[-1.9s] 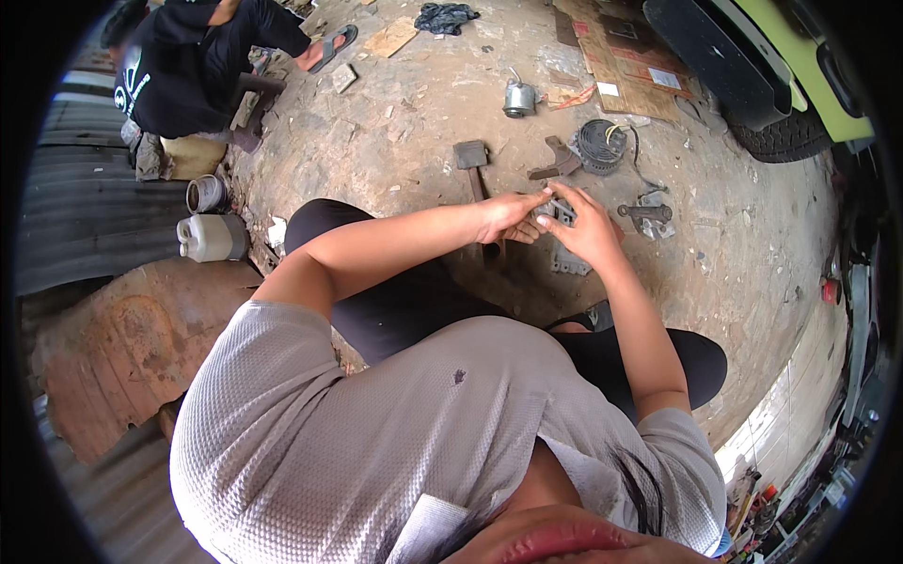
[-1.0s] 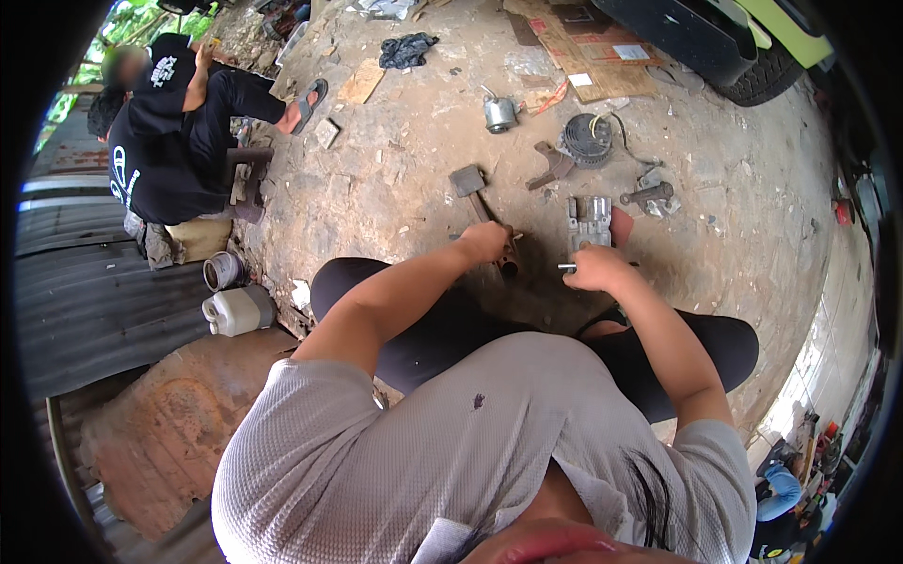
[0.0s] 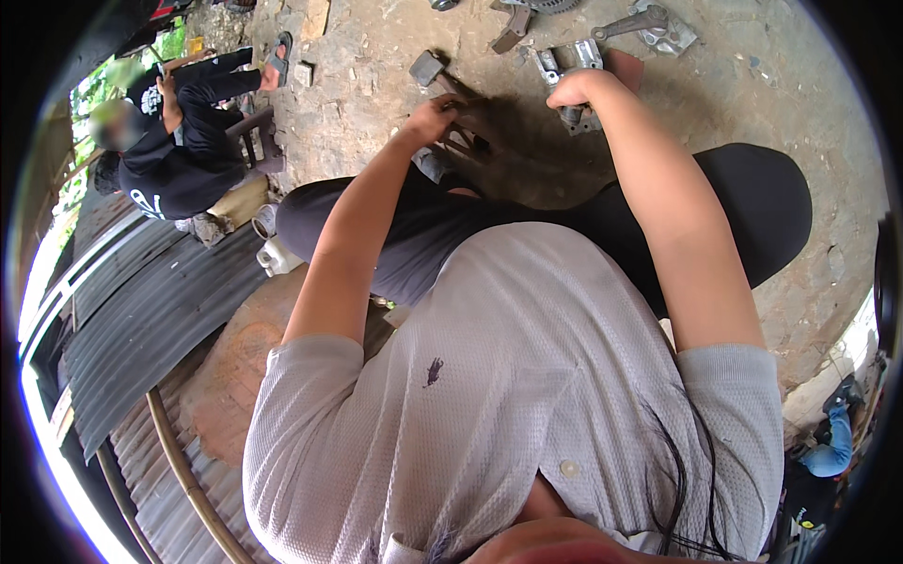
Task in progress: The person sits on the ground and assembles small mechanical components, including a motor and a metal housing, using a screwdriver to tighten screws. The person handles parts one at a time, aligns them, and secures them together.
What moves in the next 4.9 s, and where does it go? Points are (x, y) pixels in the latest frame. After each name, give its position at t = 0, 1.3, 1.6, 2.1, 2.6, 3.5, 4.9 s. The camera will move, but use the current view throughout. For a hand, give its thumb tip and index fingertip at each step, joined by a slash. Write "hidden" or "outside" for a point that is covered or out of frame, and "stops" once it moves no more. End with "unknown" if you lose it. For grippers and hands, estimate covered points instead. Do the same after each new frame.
rusty brown metal bracket: (463, 137) (417, 62) (430, 46) stops
silver cylindrical canister with pipes: outside outside outside outside outside (281, 75) (370, 72)
thin silver screwdriver-like tool: hidden hidden hidden hidden (560, 142) (469, 36) (433, 108)
left hand: (459, 110)/(464, 103) (380, 49)/(388, 46) (411, 30)/(412, 29) outside outside (233, 113)/(253, 109) (379, 119)/(332, 39)
right hand: (560, 106)/(573, 109) (568, 106)/(576, 107) (564, 112)/(581, 117) (570, 133)/(592, 139) (560, 149)/(583, 163) (448, 60)/(462, 48) (394, 22)/(382, 58)

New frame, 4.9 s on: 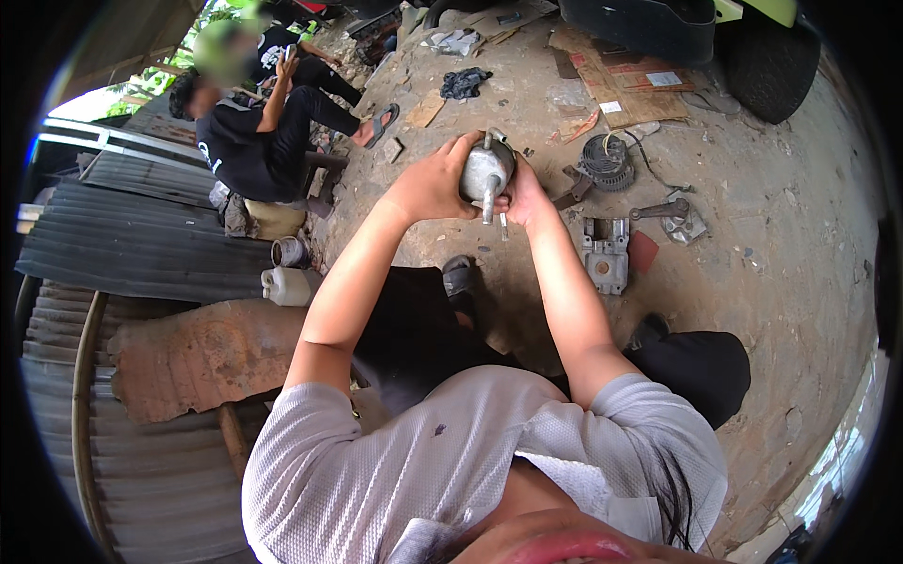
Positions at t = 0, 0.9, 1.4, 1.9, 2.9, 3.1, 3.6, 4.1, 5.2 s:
silver cylindrical canister with pipes: (485, 172) (497, 156) (468, 123) (490, 217) (498, 236) (501, 235) (507, 233) (510, 218) (510, 218)
alternator with bracket and cable: (605, 162) (605, 162) (605, 162) (605, 162) (605, 162) (605, 162) (605, 162) (606, 162) (569, 169)
thin silver screwdriver-like tool: (504, 224) (532, 182) (549, 157) (526, 222) (505, 216) (517, 229) (528, 219) (575, 218) (573, 195)
left hand: (476, 208)/(479, 133) (496, 190)/(484, 134) (445, 116)/(467, 127) (486, 236)/(467, 203) (483, 261)/(493, 228) (488, 284)/(501, 255) (483, 290)/(493, 263) (490, 278)/(502, 250) (487, 255)/(493, 226)
right hand: (510, 147)/(490, 168) (541, 148)/(514, 166) (532, 149)/(527, 148) (508, 238)/(512, 223) (508, 229)/(513, 216) (529, 240)/(529, 233) (522, 230)/(526, 231) (583, 188)/(583, 198) (560, 201)/(564, 207)

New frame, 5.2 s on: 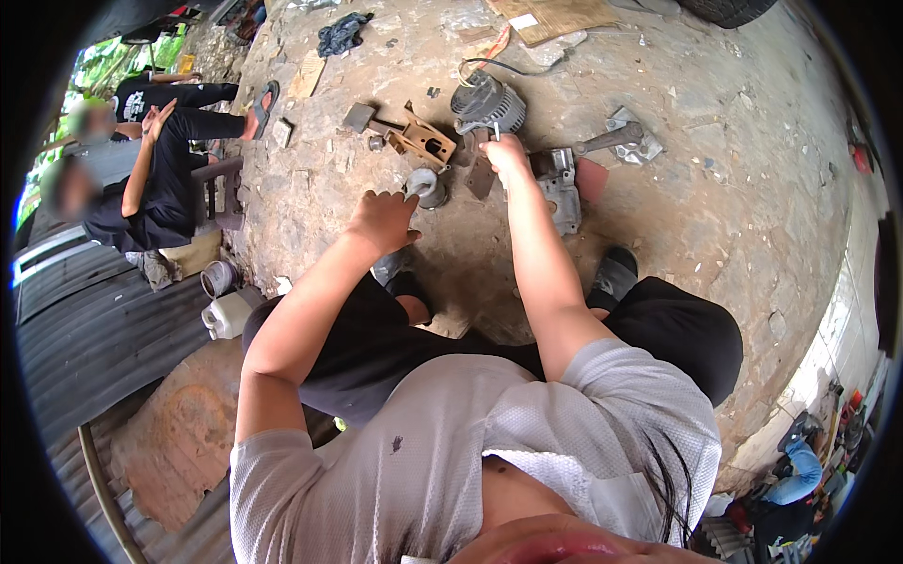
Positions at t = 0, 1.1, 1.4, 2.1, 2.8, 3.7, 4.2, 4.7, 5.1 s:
alternator with bracket and cable: (487, 109) (514, 116) (510, 118) (508, 126) (490, 208) (467, 196) (451, 197) (455, 195) (464, 196)
thin silver screwdriver-like tool: (497, 134) (532, 166) (535, 161) (542, 147) (549, 164) (540, 161) (525, 158) (522, 139) (479, 154)
grey cast aluminium housing: (560, 192) (560, 192) (560, 192) (557, 207) (572, 229) stops
left hand: (414, 238)/(411, 202) (518, 176)/(483, 166) (502, 165)/(481, 164) (487, 162)/(470, 155) (469, 222)/(455, 226) (422, 189)/(425, 199) (384, 205)/(383, 226) (396, 211)/(394, 215) (414, 199)/(404, 204)
right hand: (482, 144)/(488, 150) (521, 122)/(519, 130) (507, 124)/(515, 139) (523, 146)/(524, 159) (522, 142)/(522, 151) (515, 139)/(513, 148) (504, 136)/(502, 145) (525, 122)/(524, 133) (472, 147)/(472, 153)

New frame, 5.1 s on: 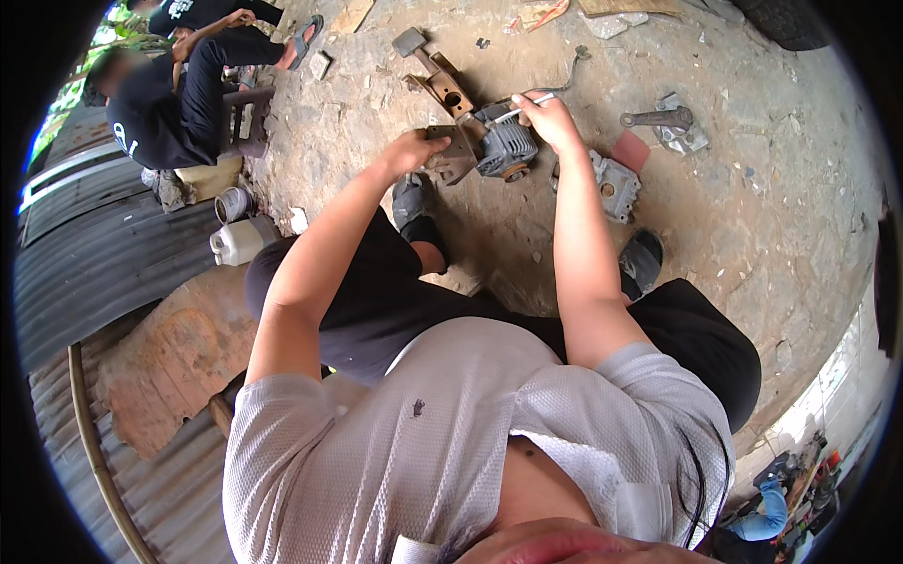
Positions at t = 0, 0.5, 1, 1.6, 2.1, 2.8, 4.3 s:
alternator with bracket and cable: (502, 144) (503, 143) (504, 142) (488, 145) stops
thin silver screwdriver-like tool: (523, 107) (534, 120) (543, 106) (533, 113) (524, 124) (531, 130) (533, 123)
left hand: (450, 140)/(438, 146) (453, 137)/(445, 144) (449, 138)/(441, 141) (418, 149)/(413, 160) (409, 158)/(405, 170) (411, 159)/(404, 172) (412, 159)/(403, 178)
right hand: (517, 98)/(516, 106) (522, 104)/(523, 115) (538, 95)/(538, 104) (525, 108)/(524, 115) (512, 120)/(514, 126) (521, 114)/(520, 126) (520, 116)/(521, 130)

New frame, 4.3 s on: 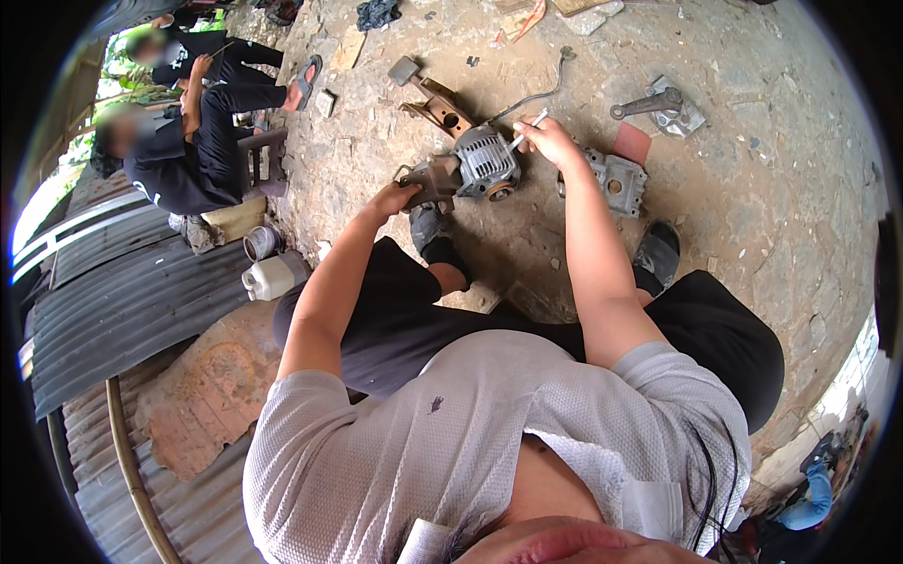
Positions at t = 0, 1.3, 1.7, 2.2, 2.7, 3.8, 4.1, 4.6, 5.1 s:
alternator with bracket and cable: (484, 161) (483, 162) (484, 162) (484, 162) (484, 163) (484, 163) (482, 162) (494, 158) (511, 155)
thin silver screwdriver-like tool: (528, 131) (528, 136) (531, 136) (537, 136) (536, 140) (523, 127) (527, 125) (545, 127) (544, 108)
left hand: (420, 184)/(414, 203) (421, 186)/(415, 201) (420, 185)/(415, 202) (420, 184)/(414, 203) (419, 185)/(412, 204) (420, 185)/(416, 199) (420, 185)/(413, 203) (430, 174)/(430, 176) (448, 158)/(455, 156)
right hand: (514, 127)/(518, 140) (525, 126)/(528, 138) (526, 125)/(528, 137) (526, 127)/(531, 135) (528, 127)/(537, 140) (517, 115)/(522, 125) (519, 114)/(524, 126) (536, 111)/(542, 123) (533, 101)/(538, 113)

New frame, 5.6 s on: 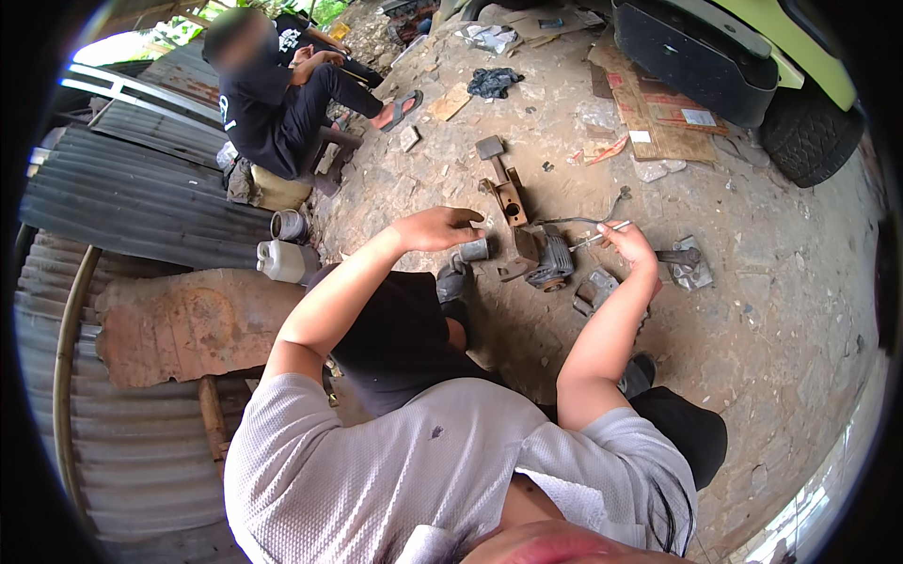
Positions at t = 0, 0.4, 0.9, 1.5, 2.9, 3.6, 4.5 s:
thin silver screwdriver-like tool: (601, 234) (619, 213) (739, 253) (672, 280) (635, 222) (612, 266) (648, 267)
silver mount with dark metal arm: (687, 262) (687, 262) (687, 262) (687, 262) (619, 204) (622, 222) (624, 220)
left hand: (484, 237)/(480, 220) (511, 257)/(507, 235) (522, 253)/(527, 226) (502, 249)/(502, 228) (497, 225)/(494, 203) (602, 250)/(593, 229) (632, 260)/(623, 262)
right hand: (599, 227)/(598, 231) (615, 207)/(614, 213) (733, 235)/(721, 238) (674, 266)/(669, 268) (616, 215)/(616, 218) (597, 262)/(600, 271) (640, 285)/(645, 283)

